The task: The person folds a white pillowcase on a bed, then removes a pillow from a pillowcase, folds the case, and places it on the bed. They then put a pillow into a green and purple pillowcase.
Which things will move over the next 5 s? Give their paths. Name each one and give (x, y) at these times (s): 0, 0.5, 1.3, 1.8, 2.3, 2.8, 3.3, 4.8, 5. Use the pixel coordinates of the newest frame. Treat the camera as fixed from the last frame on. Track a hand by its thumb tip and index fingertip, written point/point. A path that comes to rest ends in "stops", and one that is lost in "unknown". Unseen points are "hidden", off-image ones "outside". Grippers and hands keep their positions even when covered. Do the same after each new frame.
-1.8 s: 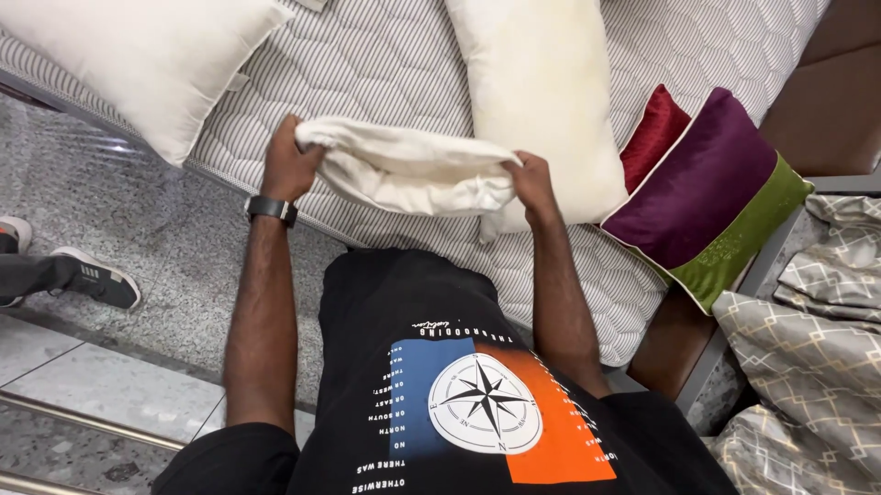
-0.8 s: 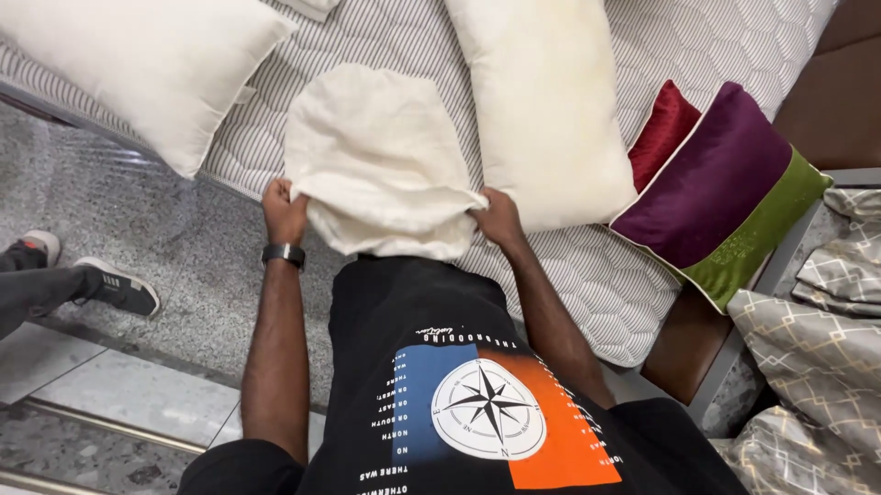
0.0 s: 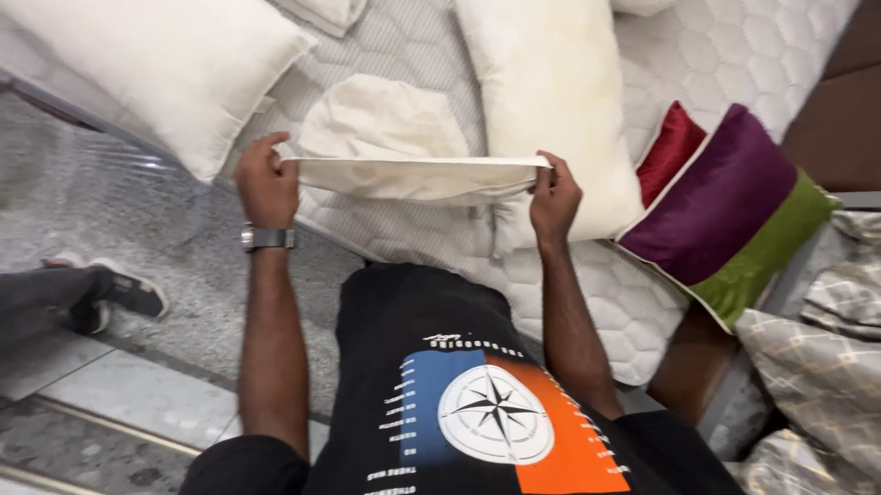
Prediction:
white pillowcase: (399, 148) (393, 144) (399, 153) (394, 155) (393, 159) (379, 153) (381, 149) (397, 134) (403, 135)
left hand: (290, 166)/(288, 142) (282, 155)/(294, 152) (297, 153)/(300, 149) (309, 157)/(316, 152) (322, 160)/(317, 155) (239, 159)/(232, 157) (417, 201)/(410, 183) (428, 194)/(415, 189) (432, 197)/(418, 190)
right hand: (541, 165)/(537, 153) (549, 158)/(550, 142) (511, 165)/(543, 154) (532, 157)/(539, 159) (512, 166)/(520, 158) (521, 195)/(521, 174) (464, 187)/(453, 163) (425, 206)/(425, 191) (423, 213)/(422, 195)

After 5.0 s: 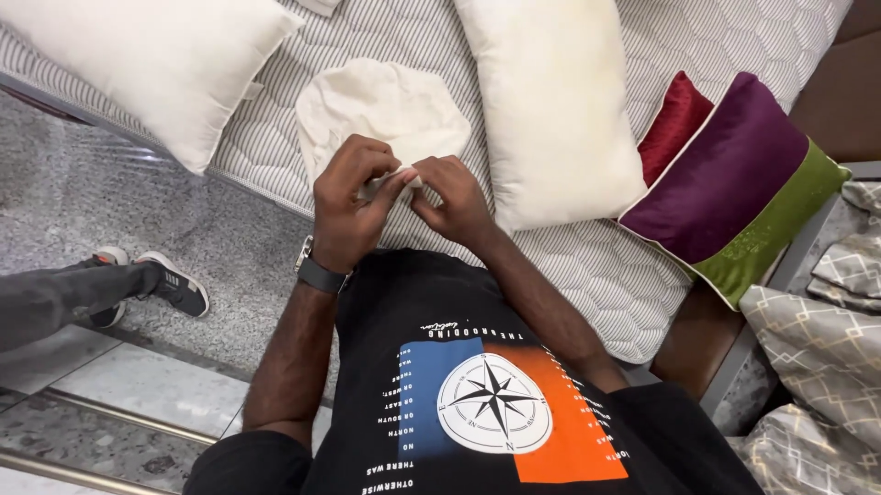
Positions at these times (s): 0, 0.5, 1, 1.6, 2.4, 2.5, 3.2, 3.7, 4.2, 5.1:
white pillowcase: (383, 113) (360, 181) (289, 216) (183, 270) (124, 278) (117, 278) (148, 229) (349, 149) (324, 119) (334, 104)
left hand: (412, 176)/(398, 169) (304, 224)/(258, 225) (212, 235)/(158, 227) outside outside outside outside (19, 202)/(19, 224) (17, 133)/(22, 144) (386, 204)/(381, 201)
right hand: (408, 194)/(406, 176) (466, 144)/(463, 144) (431, 227)/(433, 187) (348, 255)/(354, 210) (340, 261)/(319, 227) (340, 237)/(328, 197) (518, 112)/(519, 101) (644, 79)/(639, 80) outside (378, 216)/(369, 186)

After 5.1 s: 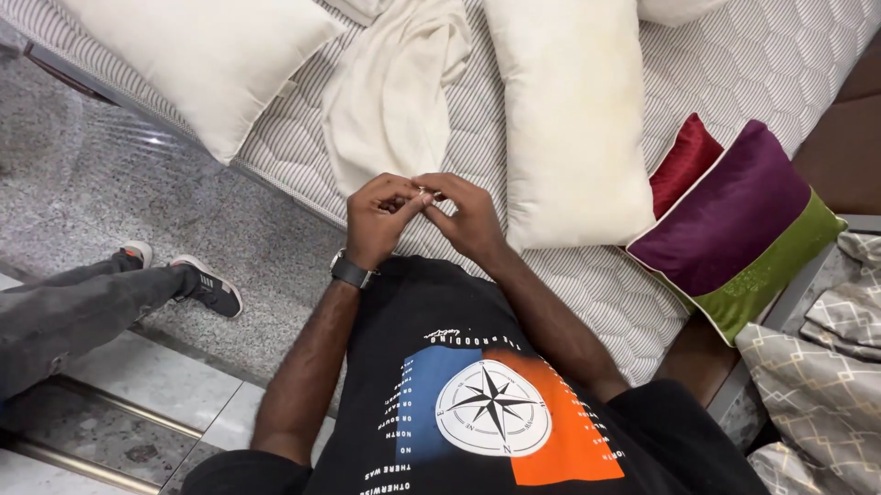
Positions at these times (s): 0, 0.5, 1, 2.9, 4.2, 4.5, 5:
white pillowcase: (390, 99) (396, 102) (421, 106) (468, 115) (416, 138) (417, 129) (385, 125)
left hand: (426, 200)/(421, 196) (425, 207)/(418, 194) (372, 186)/(359, 176) (182, 187)/(168, 171) (308, 206)/(309, 192) (317, 164)/(318, 151) (298, 101)/(287, 79)
right hand: (418, 211)/(414, 181) (437, 191)/(439, 178) (523, 165)/(529, 158) (698, 168)/(705, 161) (508, 246)/(511, 240) (503, 197)/(509, 199) (468, 128)/(483, 120)

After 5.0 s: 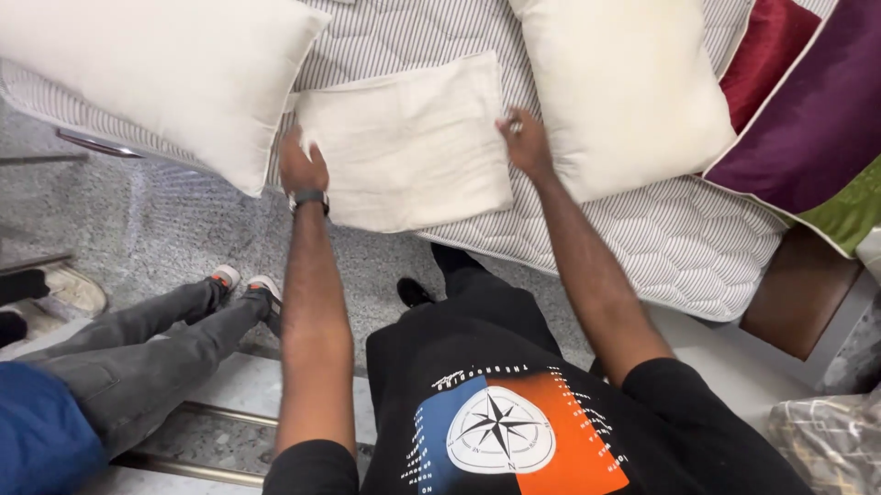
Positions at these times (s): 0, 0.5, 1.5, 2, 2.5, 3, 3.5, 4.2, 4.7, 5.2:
white pillowcase: (406, 144) (394, 154) (408, 207) (409, 210) (421, 218) (430, 220) (431, 262) (430, 202) (407, 199) (397, 189)
left hand: (312, 143)/(295, 124) (346, 222)/(304, 214) (346, 276)/(345, 287) (337, 267)/(330, 265) (314, 267)/(295, 262) (288, 247)/(280, 237) (284, 281)/(274, 274) (231, 255)/(227, 240) (337, 259)/(329, 257) (406, 243)/(406, 243)
right hand: (497, 124)/(512, 109) (487, 216)/(499, 214) (518, 243)/(527, 240) (534, 233)/(537, 229) (556, 219)/(560, 211) (580, 213)/(576, 196) (570, 290)/(571, 281) (632, 216)/(636, 207) (499, 307)/(497, 271) (438, 139)/(458, 102)

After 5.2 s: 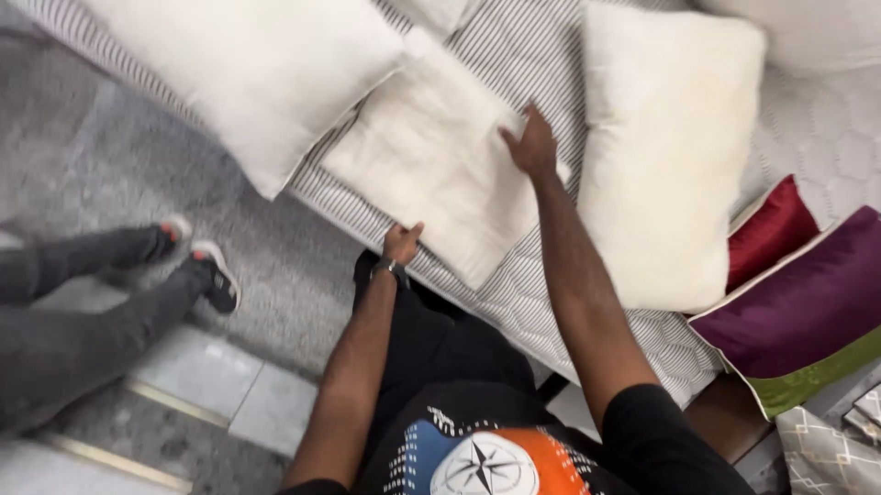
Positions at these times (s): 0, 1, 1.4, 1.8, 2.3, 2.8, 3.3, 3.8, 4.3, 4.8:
white pillowcase: (440, 158) (495, 228) (508, 186) (466, 224) (461, 236) (486, 229) (497, 286) (510, 235) (480, 212) (474, 211)
left hand: (420, 217)/(419, 217) (416, 200)/(411, 183) (417, 191)/(411, 180) (389, 243)/(382, 234) (397, 247)/(387, 251) (463, 257)/(468, 250) (470, 291)/(468, 288) (463, 222)/(461, 219) (416, 253)/(424, 254) (426, 225)/(429, 206)
right hand: (500, 126)/(532, 98) (571, 218)/(560, 218) (572, 233)/(569, 221) (508, 279)/(508, 286) (508, 277)/(514, 284) (510, 258)/(532, 230) (500, 287)/(497, 250) (550, 241)/(568, 250) (493, 272)/(490, 272) (511, 242)/(516, 235)

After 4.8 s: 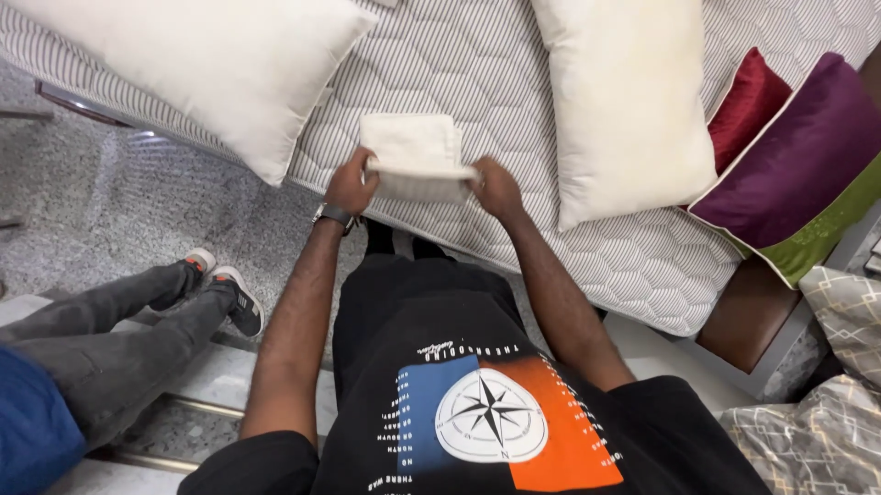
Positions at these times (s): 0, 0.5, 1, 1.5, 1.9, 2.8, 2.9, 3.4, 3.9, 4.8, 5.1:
white pillowcase: (414, 157) (413, 151) (415, 162) (410, 178) (409, 178) (424, 87) (416, 85) (389, 89) (384, 102) (391, 107) (406, 81)
left hand: (382, 187)/(379, 169) (380, 200)/(360, 185) (385, 203)/(373, 199) (379, 193)/(367, 197) (384, 197)/(383, 193) (327, 93)/(379, 64) (338, 75)/(385, 52) (347, 88)/(377, 102) (352, 85)/(381, 100) (361, 118)/(405, 80) (312, 37)/(372, 52)
right hand: (463, 180)/(467, 173) (445, 191)/(456, 181) (449, 196)/(452, 196) (441, 210)/(458, 194) (437, 202)/(451, 195) (535, 133)/(489, 134) (513, 119)/(460, 117) (452, 55)/(413, 49) (401, 112)/(409, 82) (411, 92)/(406, 38) (458, 15)/(464, 13)

